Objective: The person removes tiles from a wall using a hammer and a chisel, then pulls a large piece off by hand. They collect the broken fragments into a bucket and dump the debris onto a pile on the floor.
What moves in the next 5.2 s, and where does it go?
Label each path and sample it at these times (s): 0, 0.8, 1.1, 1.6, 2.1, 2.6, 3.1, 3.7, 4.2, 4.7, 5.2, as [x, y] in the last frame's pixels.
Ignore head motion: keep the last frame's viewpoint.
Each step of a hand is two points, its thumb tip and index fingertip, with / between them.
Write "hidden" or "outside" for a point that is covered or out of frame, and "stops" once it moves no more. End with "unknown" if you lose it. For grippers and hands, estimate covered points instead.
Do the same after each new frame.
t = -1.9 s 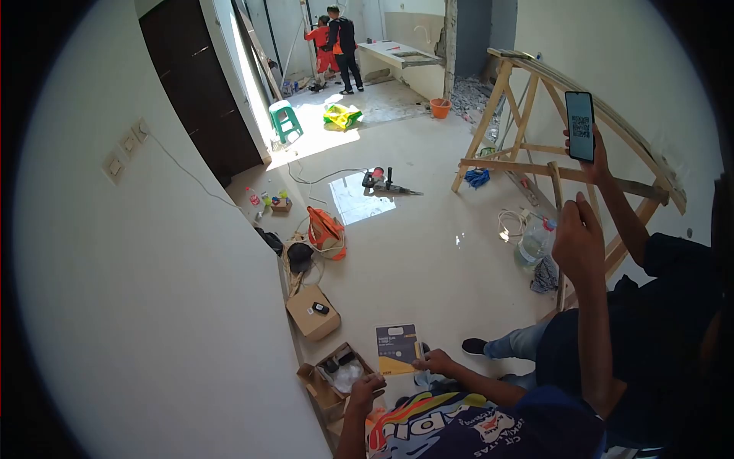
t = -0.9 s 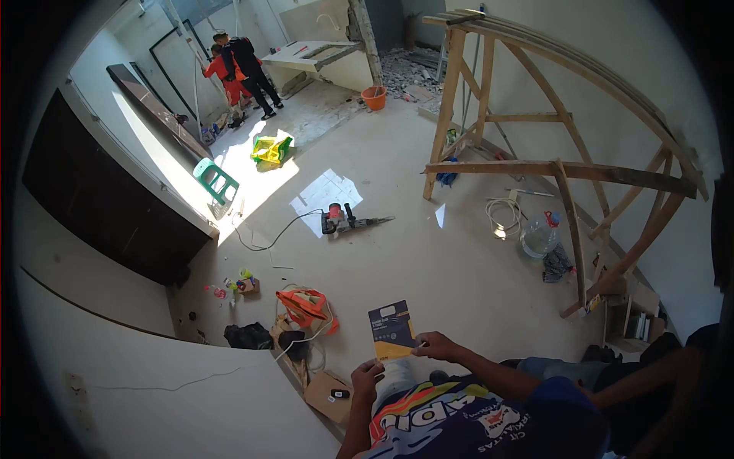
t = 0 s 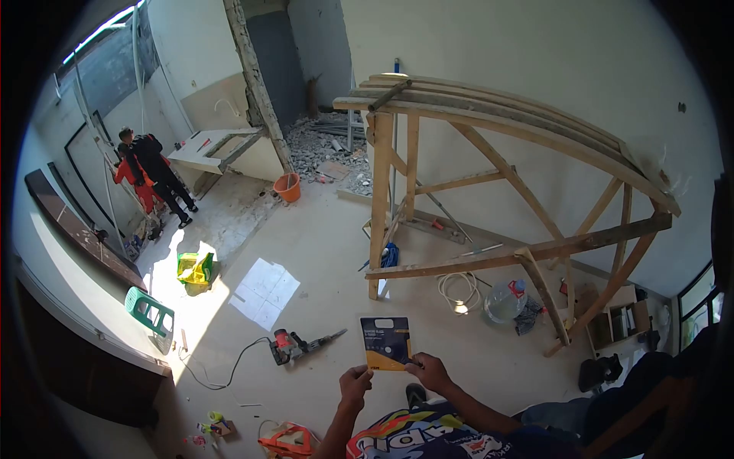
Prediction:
dark blue and yellow card package: [387, 343] [434, 143] [443, 85] hidden hidden hidden hidden hidden hidden hidden hidden
metal hammer: [390, 94] [390, 94] [390, 94] [325, 99] [283, 106] [255, 113] [249, 134] [220, 121] [232, 117] [235, 115] [229, 117]

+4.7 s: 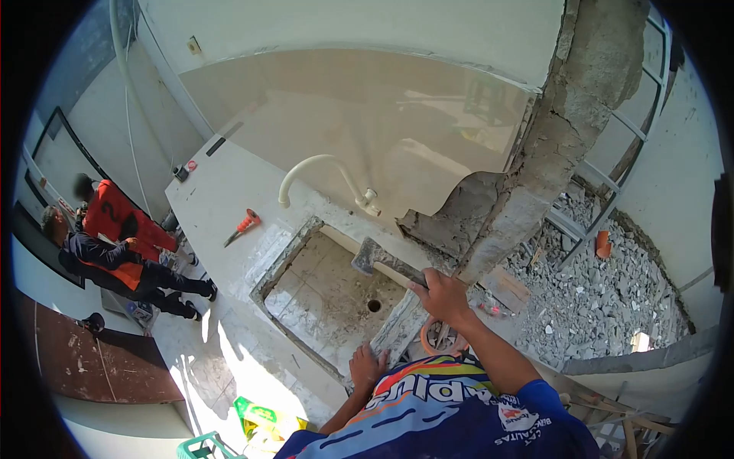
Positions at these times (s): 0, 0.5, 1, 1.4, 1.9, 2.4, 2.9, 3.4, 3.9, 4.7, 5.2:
metal hammer: [392, 263] [371, 280] [371, 277] [407, 267] [414, 236] [394, 235] [369, 253] [364, 271] [402, 231] [423, 245] [437, 252]
left hand: [386, 352]/[366, 344] [386, 352]/[366, 343] [386, 353]/[366, 343] [385, 352]/[367, 343] [385, 352]/[366, 342] [385, 353]/[366, 343] [385, 352]/[366, 342] [385, 353]/[366, 343] [385, 353]/[366, 343] [391, 301]/[385, 294] [384, 244]/[380, 237]
right hand: [415, 282]/[432, 279] [398, 293]/[415, 288] [399, 289]/[417, 285] [415, 293]/[430, 294] [411, 260]/[425, 264] [399, 263]/[416, 267] [385, 270]/[403, 273] [390, 271]/[406, 267] [404, 258]/[423, 262] [443, 265]/[456, 272] [445, 275]/[457, 289]

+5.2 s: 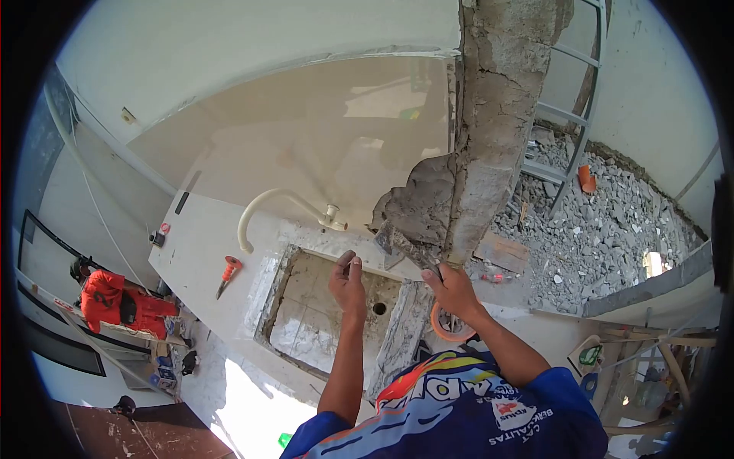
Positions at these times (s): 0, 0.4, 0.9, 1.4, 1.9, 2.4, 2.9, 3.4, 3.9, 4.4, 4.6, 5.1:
metal hammer: [411, 250] [450, 280] [510, 329] [527, 341] [526, 352] [491, 311] [502, 313] [524, 293] [552, 294] [519, 275] [513, 296] [560, 309]
chisel with orange hand guard: [228, 274] [228, 274] [228, 274] [228, 274] [229, 274] [292, 302] [431, 255] [443, 227] [445, 222] stops
left hand: [355, 258]/[351, 252] [366, 172]/[336, 146] [414, 294]/[407, 284] [246, 273]/[234, 277] [220, 269]/[229, 272] [283, 298]/[286, 295] [432, 252]/[430, 231] [442, 209]/[431, 198] [439, 200]/[432, 197] stops
right hand: [425, 273]/[442, 282] [457, 299]/[459, 305] [509, 340]/[520, 349] [535, 356]/[542, 355] [527, 373]/[539, 369] [495, 336]/[500, 329] [488, 342]/[485, 334] [501, 309]/[503, 301] [520, 281]/[515, 278] [496, 283]/[494, 283] [506, 296]/[507, 284] [518, 284]/[516, 276]

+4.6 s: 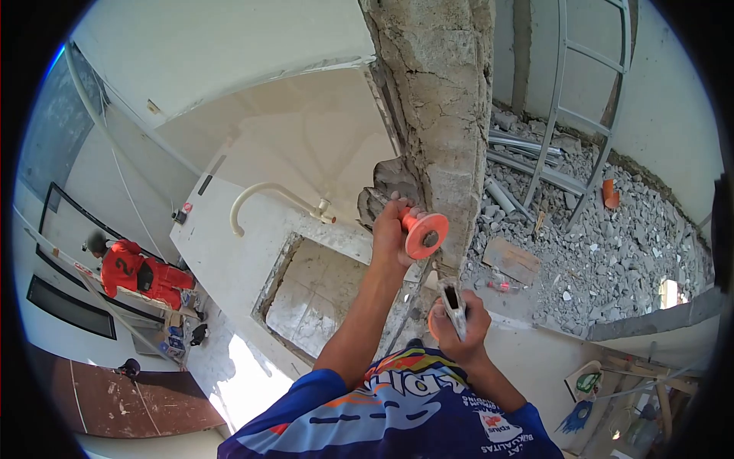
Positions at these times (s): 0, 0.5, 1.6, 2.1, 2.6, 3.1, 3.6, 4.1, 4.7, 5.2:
metal hammer: [455, 310] [508, 335] [447, 293] [425, 283] [428, 307] [422, 280] [443, 330] [433, 296] [427, 275] [475, 325]
chisel with orange hand guard: [413, 224] [413, 222] [396, 250] [389, 245] [391, 245] [390, 245] [390, 244] [392, 238] [398, 240] [403, 237]
left hand: [404, 200]/[400, 195] [406, 200]/[401, 194] [398, 228]/[393, 222] [391, 224]/[386, 215] [393, 228]/[388, 219] [392, 226]/[390, 216] [392, 224]/[392, 218] [393, 214]/[394, 218] [395, 219]/[398, 227] [400, 216]/[402, 221]
right hand: [445, 308]/[452, 296] [461, 298]/[465, 290] [436, 303]/[444, 294] [419, 302]/[431, 289] [417, 310]/[429, 299] [416, 293]/[427, 287] [415, 302]/[427, 294] [421, 296]/[433, 289] [422, 293]/[434, 287] [440, 294]/[450, 285]

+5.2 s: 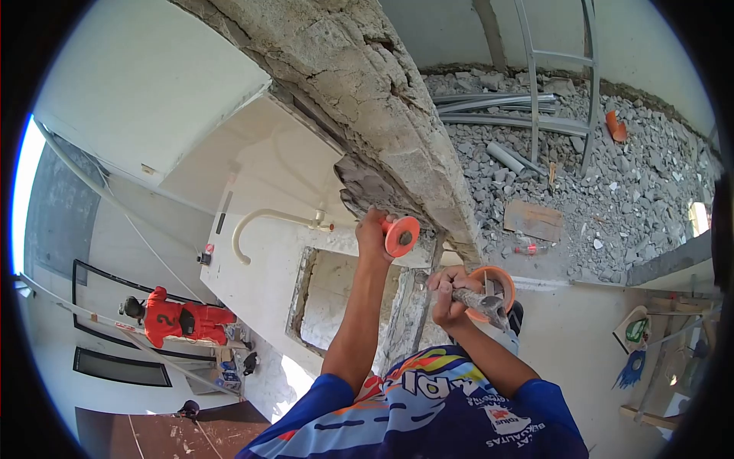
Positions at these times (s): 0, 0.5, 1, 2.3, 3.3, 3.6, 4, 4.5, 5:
metal hammer: [478, 303] [427, 257] [426, 253] [455, 264] [442, 238] [440, 231] [426, 229] [413, 249] [396, 266]
chisel with orange hand guard: [390, 228] [391, 228] [393, 226] [397, 227] [394, 222] [393, 223] [376, 222] [369, 240] [359, 251]
left hand: [380, 209]/[383, 213] [382, 212]/[381, 217] [385, 209]/[384, 216] [387, 206]/[387, 210] [388, 205]/[384, 207] [386, 208]/[384, 209] [367, 231]/[364, 221] [285, 132]/[234, 99] [296, 113]/[240, 100]
right hand: [434, 278]/[443, 266] [421, 278]/[430, 265] [426, 272]/[434, 263] [429, 264]/[439, 251] [431, 260]/[439, 248] [417, 237]/[426, 227] [394, 233]/[412, 225] [377, 258]/[403, 243] [361, 273]/[384, 259]

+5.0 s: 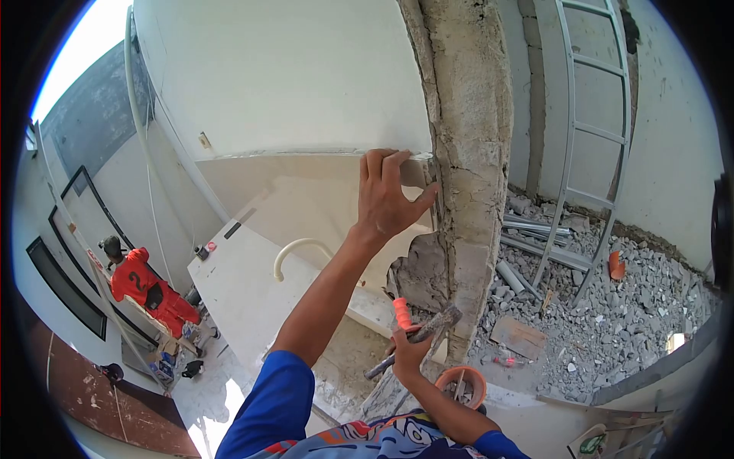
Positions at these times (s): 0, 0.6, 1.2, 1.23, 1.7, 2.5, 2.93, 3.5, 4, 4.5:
metal hammer: [428, 330] [445, 324] [432, 333] [435, 335] [528, 389] [597, 429] [593, 421] [572, 418] [535, 404] [563, 415]
chisel with orange hand guard: [401, 309] [417, 307] [404, 317] [408, 320] [503, 372] [579, 422] [570, 426] [549, 417] [507, 394] [539, 405]
large beige tile piece: [411, 200] [416, 202] [412, 200] [413, 200] [406, 224] [493, 370] [470, 390] [471, 374] [463, 383] [463, 383]
small grey tile fragments: hidden hidden hidden hidden [407, 320] [407, 320] [407, 320] [407, 320] [407, 320] [428, 332]
left hand: [432, 186]/[406, 154] [430, 185]/[413, 153] [429, 191]/[410, 165] [430, 190]/[410, 164] [424, 224]/[400, 191] [489, 379]/[480, 380] [469, 385]/[461, 386] [475, 384]/[469, 382] [408, 321]/[395, 307] [432, 338]/[423, 326]
right hand: [397, 327]/[418, 322] [419, 329]/[433, 320] [402, 342]/[418, 335] [408, 344]/[423, 337] [513, 390]/[522, 386] [588, 427]/[592, 427] [581, 427]/[584, 428] [557, 425]/[564, 421] [520, 407]/[530, 399] [549, 416]/[558, 413]

